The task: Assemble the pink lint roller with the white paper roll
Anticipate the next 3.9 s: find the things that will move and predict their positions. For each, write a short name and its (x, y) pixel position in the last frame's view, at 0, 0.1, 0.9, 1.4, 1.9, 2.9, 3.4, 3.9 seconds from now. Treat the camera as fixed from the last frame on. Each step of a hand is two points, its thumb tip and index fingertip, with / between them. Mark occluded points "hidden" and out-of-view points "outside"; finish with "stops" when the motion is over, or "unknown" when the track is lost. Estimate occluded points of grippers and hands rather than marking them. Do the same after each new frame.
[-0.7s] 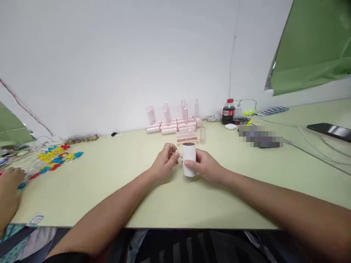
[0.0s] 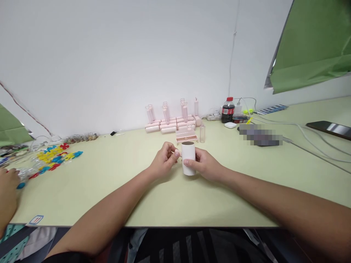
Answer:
small pink end cap: (178, 153) (178, 153) (179, 155) (180, 156) (173, 152) (179, 149) (185, 147) (189, 140)
left hand: (179, 153)/(175, 153) (179, 153)/(175, 153) (182, 156)/(182, 155) (182, 156)/(186, 158) (169, 146)/(177, 144) (177, 153)/(181, 143) (181, 161)/(187, 142) (177, 160)/(175, 155)
right hand: (182, 161)/(181, 156) (182, 161)/(181, 156) (183, 161)/(181, 155) (184, 161)/(182, 156) (185, 165)/(181, 159) (184, 165)/(183, 160) (185, 160)/(186, 157) (185, 153)/(189, 156)

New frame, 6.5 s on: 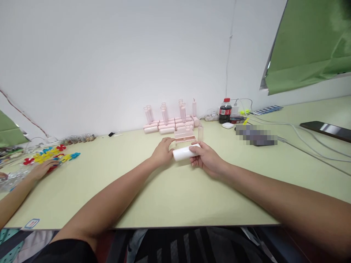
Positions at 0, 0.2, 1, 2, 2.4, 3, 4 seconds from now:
white paper roll: (186, 152) (186, 153) (186, 155) (192, 158) (187, 168) (185, 152) (185, 150)
pink roller housing: (185, 140) (186, 139) (174, 144) (180, 150) (177, 159) (174, 155) (175, 153)
left hand: (173, 149)/(176, 139) (179, 145)/(181, 141) (177, 143)/(174, 149) (186, 152)/(188, 145) (188, 155)/(190, 147) (182, 147)/(178, 136) (182, 145)/(181, 141)
right hand: (190, 147)/(192, 145) (190, 148)/(191, 146) (190, 149)/(191, 151) (196, 145)/(182, 150) (191, 150)/(177, 158) (185, 151)/(183, 156) (186, 147)/(185, 155)

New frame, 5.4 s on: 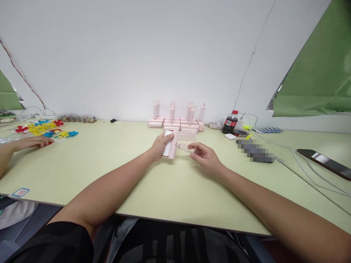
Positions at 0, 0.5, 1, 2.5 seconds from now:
white paper roll: (167, 144) (171, 150) hidden (166, 143)
pink roller housing: (173, 145) (175, 153) hidden (174, 143)
translucent pink roller handle: (186, 148) (188, 155) (188, 154) (192, 144)
left hand: (175, 134)/(172, 136) (181, 142)/(178, 143) unknown
right hand: (191, 154)/(188, 148) (191, 157)/(187, 158) (191, 157)/(185, 156) (203, 139)/(206, 142)

